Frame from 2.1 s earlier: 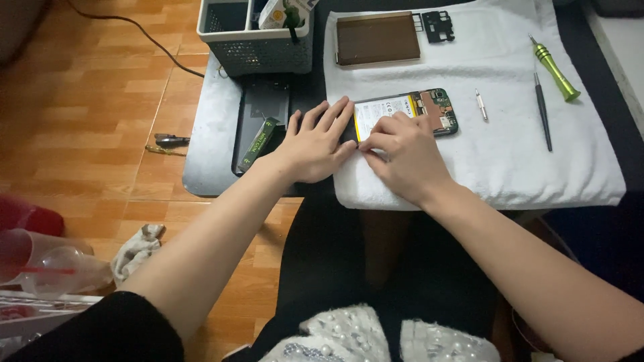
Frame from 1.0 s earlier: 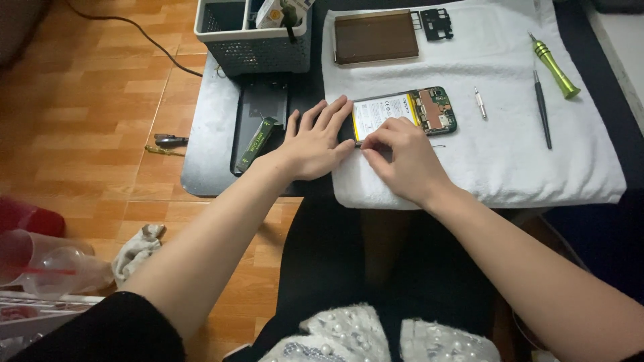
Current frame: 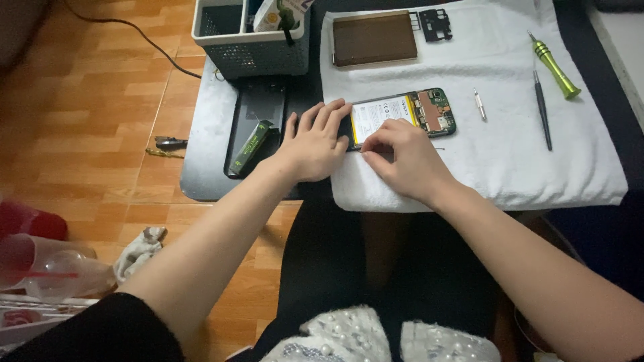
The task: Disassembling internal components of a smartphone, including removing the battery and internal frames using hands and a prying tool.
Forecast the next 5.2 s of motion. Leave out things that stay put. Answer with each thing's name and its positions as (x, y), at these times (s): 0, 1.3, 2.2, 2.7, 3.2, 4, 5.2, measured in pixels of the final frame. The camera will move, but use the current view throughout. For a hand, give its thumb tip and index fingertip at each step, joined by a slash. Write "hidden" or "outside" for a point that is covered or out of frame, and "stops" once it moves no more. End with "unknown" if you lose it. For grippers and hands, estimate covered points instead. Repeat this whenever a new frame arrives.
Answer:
thin black antenna cable: (438, 149) (412, 139) stops
left hand: (343, 140)/(350, 107) (350, 147)/(396, 129) (354, 155)/(401, 136) (357, 153)/(402, 136) (354, 155)/(401, 137) stops
right hand: (365, 152)/(365, 151) (438, 141)/(444, 134) (450, 144)/(450, 141) (448, 142)/(446, 142) (446, 142)/(450, 141) (448, 134)/(445, 130) (460, 147)/(448, 128)

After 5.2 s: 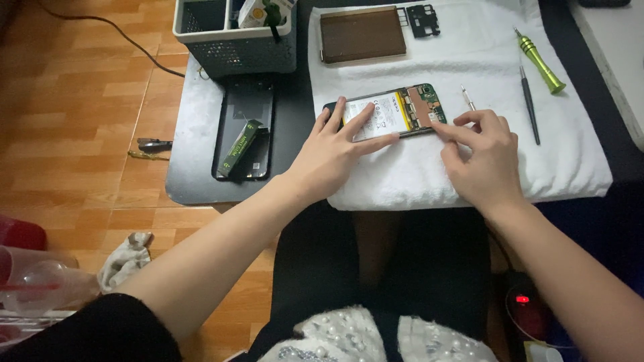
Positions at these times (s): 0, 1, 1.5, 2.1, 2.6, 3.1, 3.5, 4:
thin black antenna cable: (406, 135) (407, 136) (408, 135) (405, 133) (399, 135) (404, 133) (416, 131) (426, 129)
left hand: (348, 149)/(393, 138) (347, 152)/(394, 136) (349, 154)/(395, 136) (340, 151)/(389, 134) (338, 140)/(383, 112) (333, 137)/(370, 74) (409, 108)/(384, 72) (428, 112)/(377, 70)
right hand: (452, 142)/(439, 124) (433, 132)/(446, 124) (432, 127)/(450, 126) (434, 126)/(448, 125) (437, 130)/(445, 111) stops

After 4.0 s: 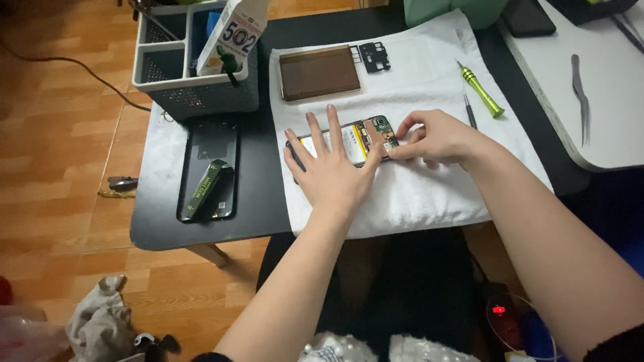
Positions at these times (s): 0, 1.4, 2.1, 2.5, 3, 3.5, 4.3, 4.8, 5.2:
black plastic motherboard cover: (374, 56) (375, 59) (394, 46) (406, 107) (405, 128) (406, 134) (396, 133) (397, 130) (396, 128)
right hand: (394, 160)/(400, 143) (372, 74)/(376, 41) (392, 58)/(398, 38) (415, 105)/(413, 101) (409, 118)/(402, 114) (412, 126)/(402, 119) (403, 125)/(392, 121) (399, 120)/(389, 110) (396, 120)/(394, 104)

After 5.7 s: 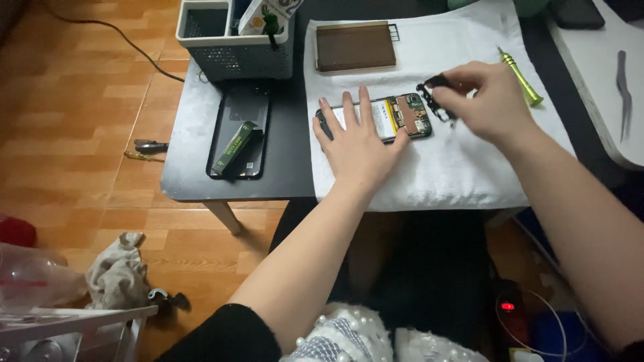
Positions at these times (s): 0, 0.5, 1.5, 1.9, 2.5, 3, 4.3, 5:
black plastic motherboard cover: (438, 97) (412, 121) (439, 96) (419, 97) (424, 95) (429, 115) (413, 110) (410, 115)
left hand: (406, 126)/(360, 88) (403, 131)/(363, 92) (401, 128)/(364, 89) (401, 129)/(365, 90) (403, 129)/(365, 90) (403, 128)/(365, 89) (401, 128)/(366, 89) (404, 130)/(376, 90)
right hand: (436, 92)/(433, 86) (421, 111)/(412, 98) (454, 101)/(449, 91) (427, 101)/(427, 94) (436, 113)/(434, 74) (434, 100)/(429, 99) (417, 105)/(406, 92) (412, 112)/(402, 97)

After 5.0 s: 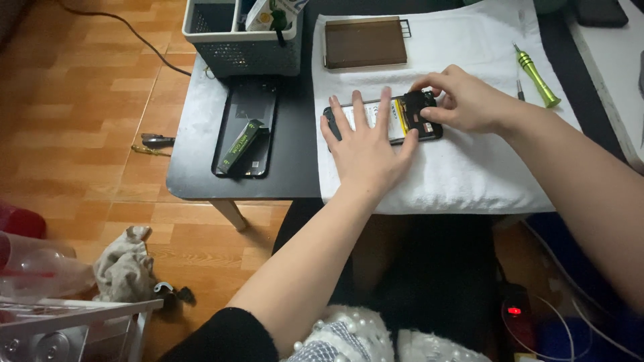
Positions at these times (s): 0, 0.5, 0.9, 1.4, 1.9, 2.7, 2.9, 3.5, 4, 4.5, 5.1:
black plastic motherboard cover: (421, 114) (418, 115) (422, 116) (419, 117) (420, 114) (472, 92) (474, 106) (475, 115) (474, 118) (480, 132) hidden
left hand: (415, 130)/(387, 87) (416, 130)/(399, 101) (417, 131)/(416, 94) (417, 127)/(411, 98) (417, 128)/(413, 94) (415, 121)/(413, 94) (415, 146)/(414, 132) (388, 144)/(411, 121) (394, 152)/(412, 147) (400, 151)/(399, 163) (406, 155)/(408, 147)
right hand: (424, 111)/(413, 94) (427, 113)/(425, 102) (424, 114)/(424, 101) (423, 128)/(424, 97) (426, 130)/(422, 96) (485, 77)/(488, 72) (487, 91)/(488, 84) (489, 102)/(493, 96) (489, 104)/(493, 98) (488, 112)/(483, 107) (433, 144)/(438, 142)

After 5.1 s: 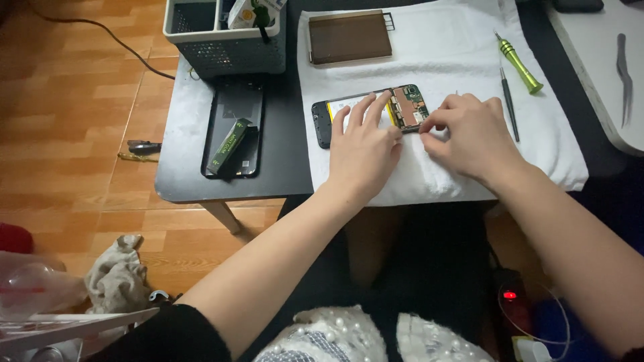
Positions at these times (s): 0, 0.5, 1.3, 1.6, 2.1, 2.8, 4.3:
black plastic motherboard cover: hidden hidden hidden hidden (457, 122) (419, 110) (404, 107)
thin black antenna cable: (406, 131) (393, 134) (390, 136) (398, 133) hidden hidden hidden
left hand: (396, 149)/(398, 140) (363, 130)/(370, 119) (336, 139)/(342, 117) (375, 148)/(397, 124) (407, 153)/(414, 123) (371, 127)/(372, 110) (394, 133)/(404, 109)
right hand: (421, 136)/(426, 134) (414, 135)/(425, 135) (424, 128)/(426, 129) (426, 126)/(426, 129) (456, 146)/(451, 89) (422, 144)/(408, 82) (416, 119)/(406, 87)

